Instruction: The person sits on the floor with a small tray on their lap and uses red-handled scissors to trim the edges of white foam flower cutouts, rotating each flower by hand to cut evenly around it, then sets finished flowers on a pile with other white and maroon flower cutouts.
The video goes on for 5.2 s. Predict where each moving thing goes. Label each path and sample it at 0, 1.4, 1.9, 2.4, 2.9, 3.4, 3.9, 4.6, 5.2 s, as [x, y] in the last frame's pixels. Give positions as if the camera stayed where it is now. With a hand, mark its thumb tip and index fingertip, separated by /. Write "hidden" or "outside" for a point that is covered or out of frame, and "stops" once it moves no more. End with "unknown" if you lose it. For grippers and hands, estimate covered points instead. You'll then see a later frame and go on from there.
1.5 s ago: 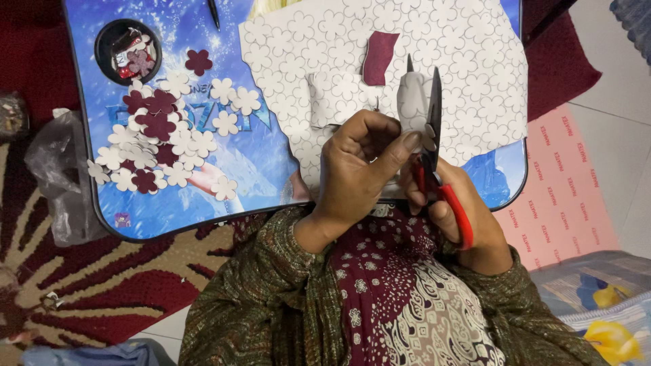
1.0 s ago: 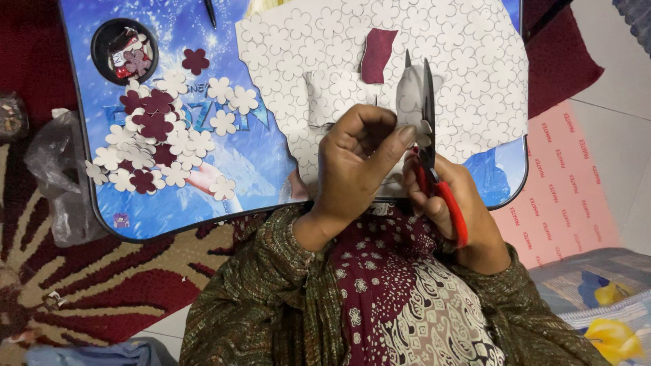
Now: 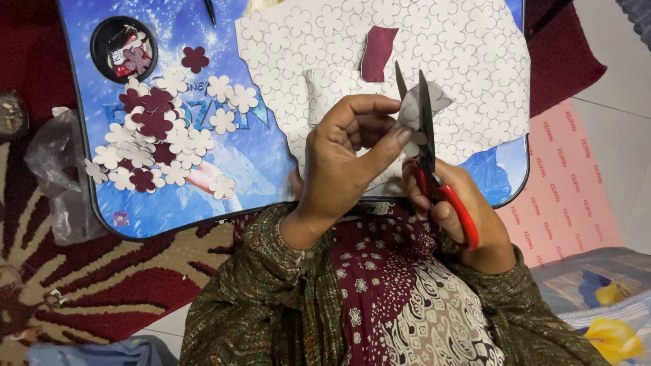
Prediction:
red-handled scissors: [429, 171] [420, 169] [427, 165] [430, 165] [430, 169] [426, 172] [431, 170] [435, 154] [423, 143]
white foam flower cutout: [412, 141] [383, 117] [390, 108] [404, 122] [398, 119] [391, 114] [400, 115] [411, 99] [408, 105]
white and maroon foam strip with flower outlines: [421, 105] [418, 114] [434, 104] [446, 125] [439, 133] [421, 135] hidden hidden [436, 99]
left hand: [403, 136]/[396, 107] [376, 109]/[362, 84] [392, 116]/[379, 82] [406, 132]/[397, 102] [399, 127]/[386, 93] [391, 120]/[373, 85] [401, 126]/[381, 86] [411, 105]/[400, 72] [402, 104]/[401, 100]
right hand: [447, 211]/[408, 186] [431, 204]/[415, 198] [434, 200]/[407, 183] [455, 206]/[404, 179] [451, 209]/[410, 188] [442, 208]/[412, 191] [448, 207]/[414, 190] [449, 196]/[410, 175] [444, 173]/[395, 169]

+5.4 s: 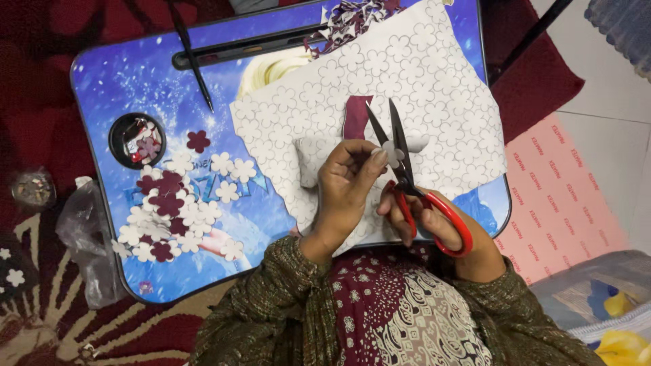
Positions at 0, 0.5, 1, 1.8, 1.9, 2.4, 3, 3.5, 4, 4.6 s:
red-handled scissors: [407, 185] [405, 186] [397, 180] [405, 190] [403, 192] [401, 193] [404, 194] [406, 200] [404, 205] [395, 205]
white foam flower cutout: [390, 155] [388, 158] [374, 154] [395, 165] [395, 166] [398, 172] [399, 171] [396, 179] [389, 182] [372, 180]
white and maroon foam strip with flower outlines: [415, 143] hidden hidden [426, 151] [428, 151] [427, 146] [432, 148] [428, 156] [420, 157] [401, 159]
left hand: [380, 158]/[379, 153] [363, 165]/[374, 162] [357, 161]/[364, 152] [392, 162]/[390, 152] [390, 163]/[389, 153] [391, 168]/[390, 165] [392, 165]/[390, 158] [392, 174]/[391, 161] [384, 176]/[384, 163] [369, 175]/[367, 162]
right hand: [429, 213]/[386, 211] [420, 206]/[383, 219] [421, 189]/[379, 211] [424, 230]/[376, 209] [422, 235]/[376, 220] [416, 240]/[379, 209] [416, 240]/[387, 216] [432, 240]/[378, 216] [436, 246]/[381, 226] [427, 244]/[381, 235]

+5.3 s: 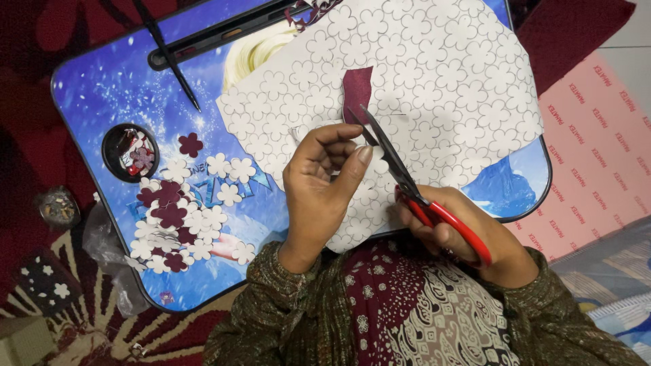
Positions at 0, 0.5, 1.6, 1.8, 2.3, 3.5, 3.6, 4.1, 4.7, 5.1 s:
red-handled scissors: [409, 188] [416, 178] [433, 163] [433, 165] [425, 173] [420, 180] [420, 180] [420, 182] [421, 184] [430, 185]
white foam flower cutout: [370, 159] [364, 137] [297, 118] [285, 115] stops
white and maroon foam strip with flower outlines: [392, 144] [377, 150] [377, 150] [380, 148] [345, 106] [387, 134] [387, 134] [387, 136] [388, 139] [383, 141]
left hand: [367, 152]/[357, 131] [341, 132]/[347, 117] [370, 139]/[351, 109] [378, 148]/[374, 126] [332, 112]/[332, 85] [391, 156]/[387, 137] [390, 153]/[387, 135] [390, 154]/[387, 132] [391, 155]/[388, 131] [389, 149]/[381, 121]
right hand: [448, 230]/[413, 228] [457, 199]/[405, 214] [488, 182]/[413, 201] [483, 183]/[411, 200] [452, 191]/[405, 205] [433, 228]/[403, 203] [436, 229]/[402, 204] [436, 232]/[397, 201] [442, 231]/[399, 198] [457, 224]/[417, 211]

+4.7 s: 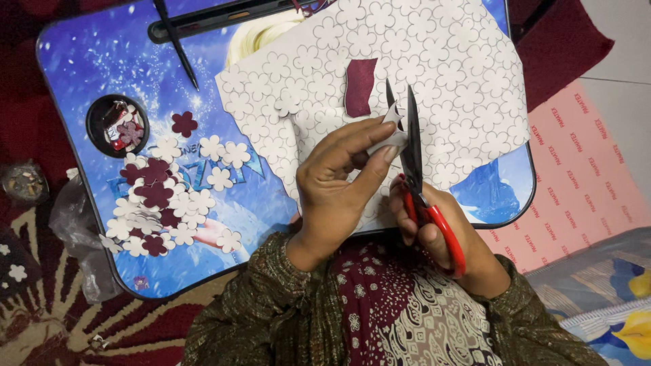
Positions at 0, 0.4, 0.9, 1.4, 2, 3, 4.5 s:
red-handled scissors: [414, 185] [423, 186] [440, 153] [430, 141] [429, 144] [428, 147] [432, 140]
white and maroon foam strip with flower outlines: [392, 132] [388, 133] [411, 106] [399, 95] [390, 97] [395, 96] [417, 94]
left hand: [388, 153]/[388, 128] [387, 146]/[382, 118] [408, 121]/[379, 49] [399, 112]/[370, 45] [390, 109]/[363, 43] [394, 108]/[358, 41] [414, 118]/[405, 122]
right hand: [433, 230]/[390, 198] [448, 225]/[406, 213] [471, 202]/[407, 161] [464, 188]/[399, 154] [460, 188]/[417, 179] [457, 192]/[426, 185] [457, 188]/[413, 173]

